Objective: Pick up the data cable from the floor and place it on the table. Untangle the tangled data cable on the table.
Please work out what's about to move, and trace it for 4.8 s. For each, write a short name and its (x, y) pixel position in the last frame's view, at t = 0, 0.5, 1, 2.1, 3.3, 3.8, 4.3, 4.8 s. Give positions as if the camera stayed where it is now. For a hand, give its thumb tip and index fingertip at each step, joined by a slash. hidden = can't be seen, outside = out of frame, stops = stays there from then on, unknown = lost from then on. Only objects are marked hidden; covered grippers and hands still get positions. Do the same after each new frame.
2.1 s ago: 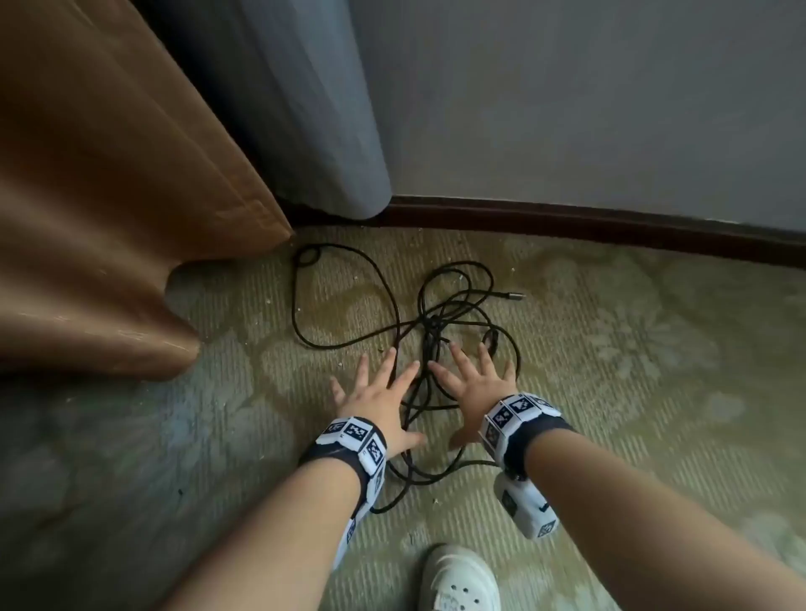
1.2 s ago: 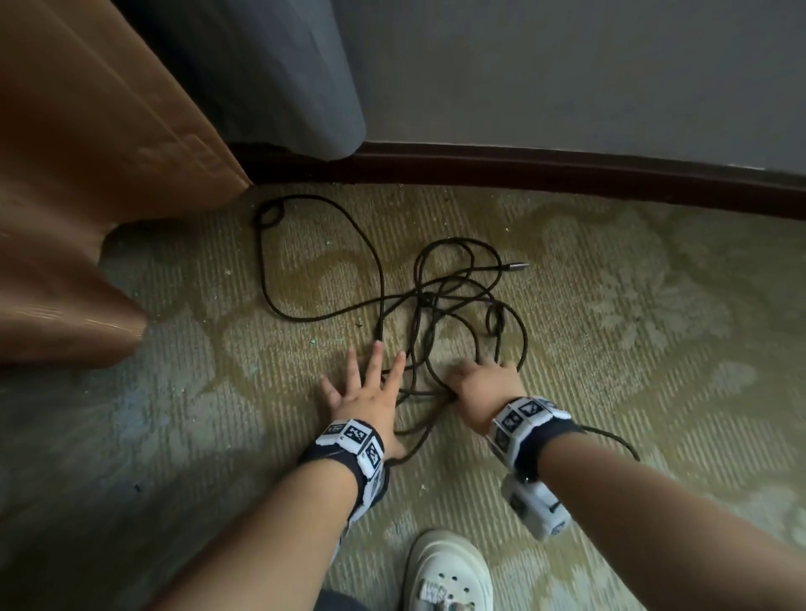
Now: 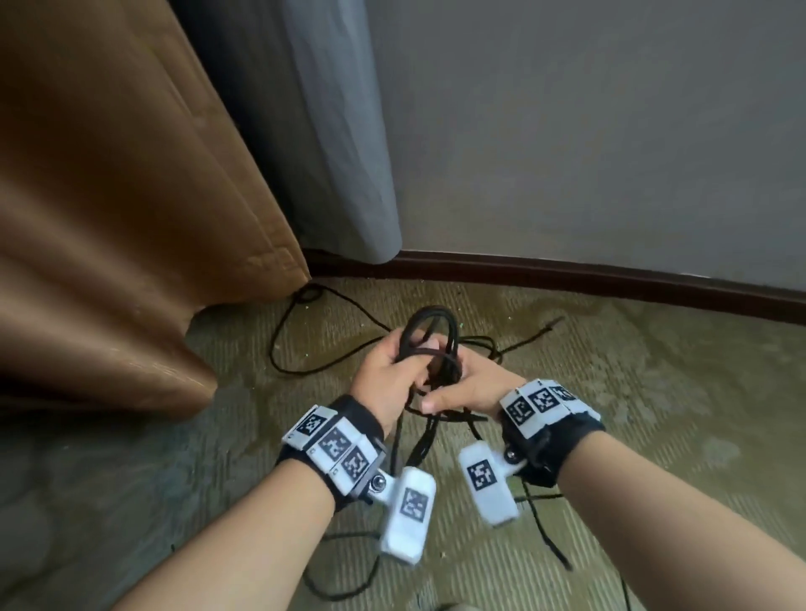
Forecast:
black data cable: (435, 363) (484, 281) hidden hidden hidden hidden hidden hidden
left hand: (430, 348)/(436, 344) (451, 376)/(387, 254) unknown
right hand: (420, 410)/(415, 372) (437, 272)/(424, 269) unknown

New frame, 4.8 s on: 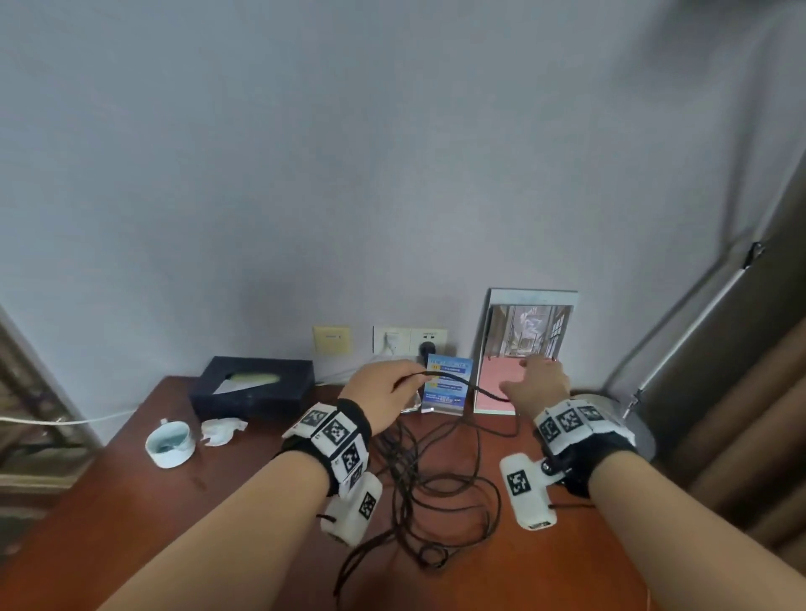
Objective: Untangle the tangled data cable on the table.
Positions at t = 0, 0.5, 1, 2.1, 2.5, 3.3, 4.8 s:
black data cable: (409, 472) (408, 477) (412, 486) (412, 497) (408, 485) (409, 489) (410, 497)
left hand: (423, 374)/(429, 380) (426, 370)/(431, 367) (406, 397)/(426, 383) (428, 402)/(431, 393) (434, 406)/(414, 406) (404, 408)/(367, 421) (411, 386)/(406, 405)
right hand: (503, 385)/(520, 378) (436, 365)/(442, 385) (445, 394)/(457, 398) (435, 392)/(442, 394) (422, 395)/(429, 393) (451, 414)/(453, 420) (428, 398)/(437, 413)

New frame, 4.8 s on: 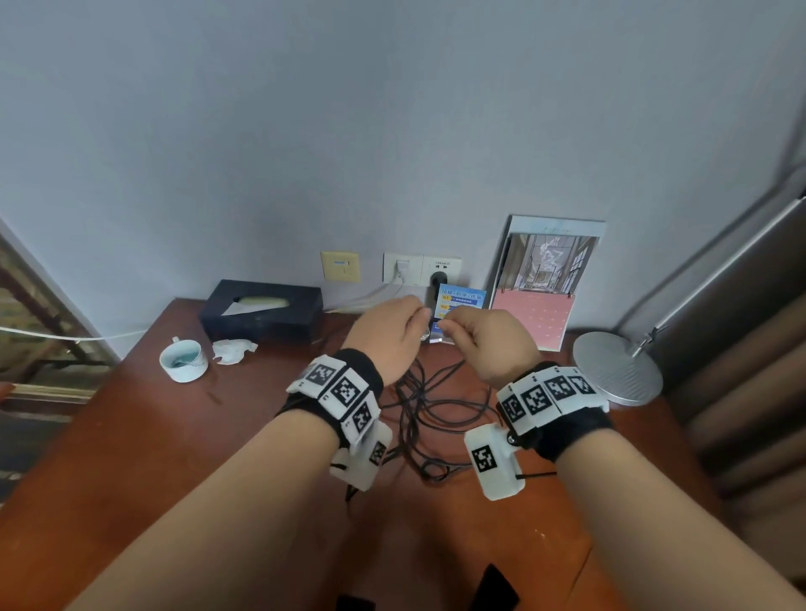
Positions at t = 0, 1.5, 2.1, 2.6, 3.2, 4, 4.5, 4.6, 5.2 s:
black data cable: (418, 413) (418, 402) (424, 407) (429, 413) (435, 412) (439, 420) (440, 418) (441, 417) (440, 429)
left hand: (424, 307)/(417, 326) (439, 294)/(391, 314) (385, 305)/(417, 277) (454, 303)/(424, 331) (418, 304)/(375, 330) (450, 303)/(434, 330) (420, 315)/(384, 342) (408, 311)/(374, 342) (467, 312)/(444, 337)
right hand: (442, 319)/(449, 335) (460, 306)/(481, 328) (458, 307)/(458, 319) (445, 314)/(456, 332) (480, 313)/(482, 328) (449, 317)/(453, 325) (469, 325)/(464, 330) (479, 328)/(470, 333) (455, 325)/(449, 333)

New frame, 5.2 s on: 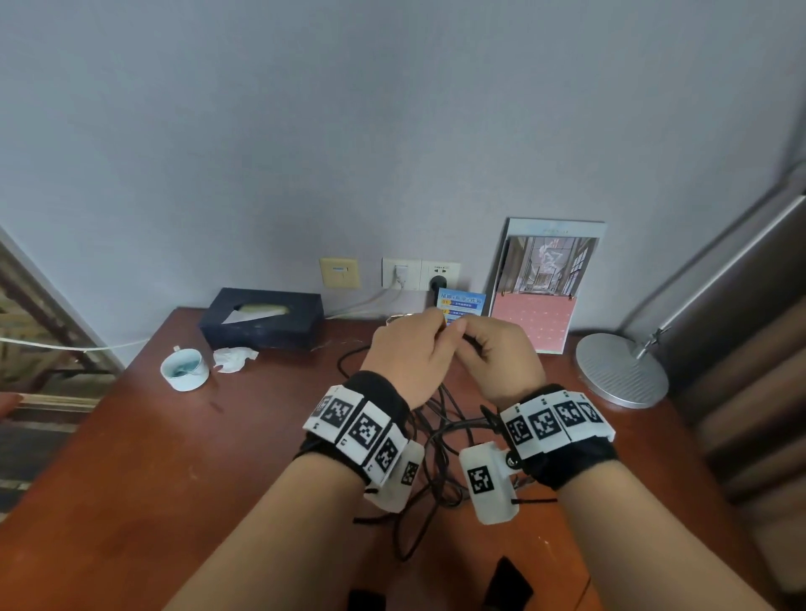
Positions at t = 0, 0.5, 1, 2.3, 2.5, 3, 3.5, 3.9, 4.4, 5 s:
left hand: (461, 319)/(438, 344) (459, 353)/(421, 367) (401, 329)/(378, 354) (397, 312)/(390, 312) (437, 346)/(392, 302) (425, 340)/(399, 300) (390, 322)/(400, 335) (421, 322)/(420, 328) (423, 329)/(425, 342) (403, 330)/(429, 300)
right hand: (450, 332)/(444, 340) (455, 355)/(445, 362) (462, 348)/(455, 354) (457, 358)/(467, 353) (452, 350)/(462, 351) (440, 365)/(445, 365) (523, 330)/(520, 341) (447, 343)/(452, 334) (506, 311)/(513, 324) (467, 325)/(452, 315)

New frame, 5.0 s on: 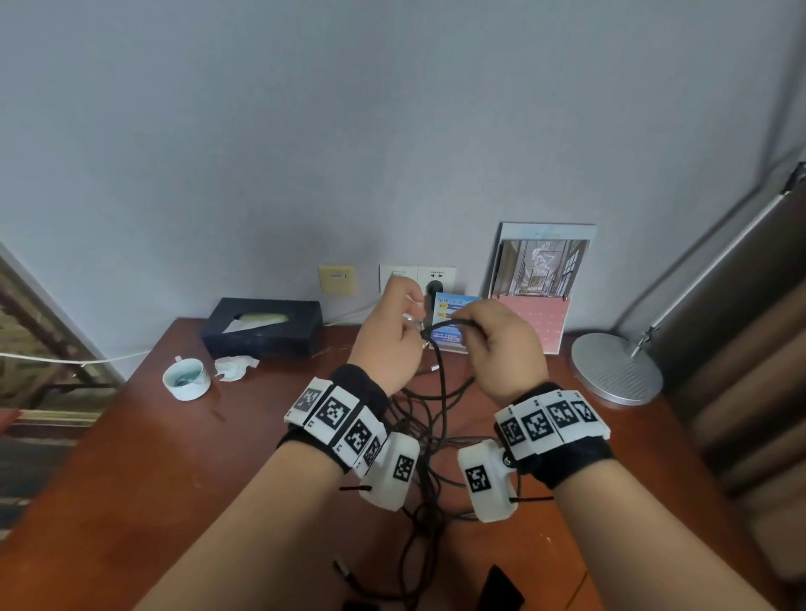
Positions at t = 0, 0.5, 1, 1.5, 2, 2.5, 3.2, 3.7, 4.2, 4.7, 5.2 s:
black data cable: (431, 441) (419, 441) (421, 439) (412, 430) (411, 427) (416, 431) (411, 433) (408, 434) (404, 435) (420, 434) (412, 430)
left hand: (402, 332)/(426, 302) (397, 341)/(423, 346) (425, 364)/(414, 379) (420, 324)/(419, 329) (407, 346)/(416, 339) (427, 335)/(432, 336) (367, 330)/(381, 317) (350, 310)/(348, 314) (359, 322)/(365, 324) (414, 279)/(436, 300) (397, 275)/(405, 300)
right hand: (463, 326)/(449, 317) (506, 321)/(500, 280) (504, 313)/(503, 298) (436, 343)/(409, 300) (514, 276)/(492, 288) (443, 346)/(420, 308) (531, 308)/(522, 307) (543, 321)/(533, 322) (551, 333)/(552, 318) (476, 359)/(465, 344) (477, 312)/(471, 324)

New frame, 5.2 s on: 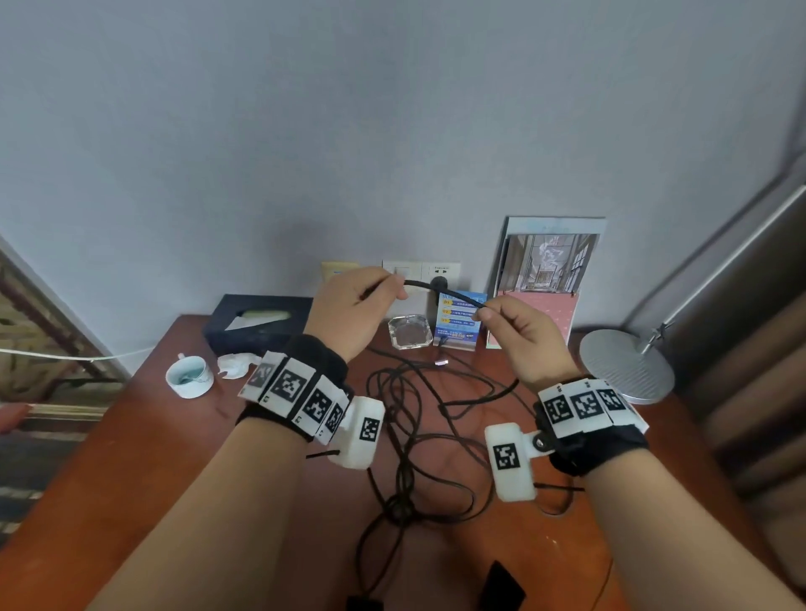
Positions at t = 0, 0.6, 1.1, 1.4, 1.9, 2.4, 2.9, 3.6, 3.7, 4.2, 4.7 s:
black data cable: (413, 435) (423, 441) (423, 440) (436, 440) (411, 438) (407, 443) (408, 444) (403, 444) (403, 444) (423, 445) (405, 443)
left hand: (397, 273)/(405, 300) (442, 328)/(458, 315) (449, 326)/(434, 338) (466, 331)/(462, 325) (398, 301)/(362, 330) (411, 307)/(412, 319) (440, 312)/(418, 334) (376, 290)/(359, 316) (375, 286)/(384, 294) (461, 307)/(447, 325) (392, 303)/(365, 328)
right hand: (481, 312)/(475, 324) (453, 319)/(449, 335) (463, 325)/(472, 340) (462, 327)/(471, 346) (504, 324)/(505, 341) (475, 320)/(476, 340) (477, 324)/(482, 343) (495, 308)/(496, 322) (481, 308)/(480, 323) (447, 323)/(459, 347) (492, 326)/(489, 339)

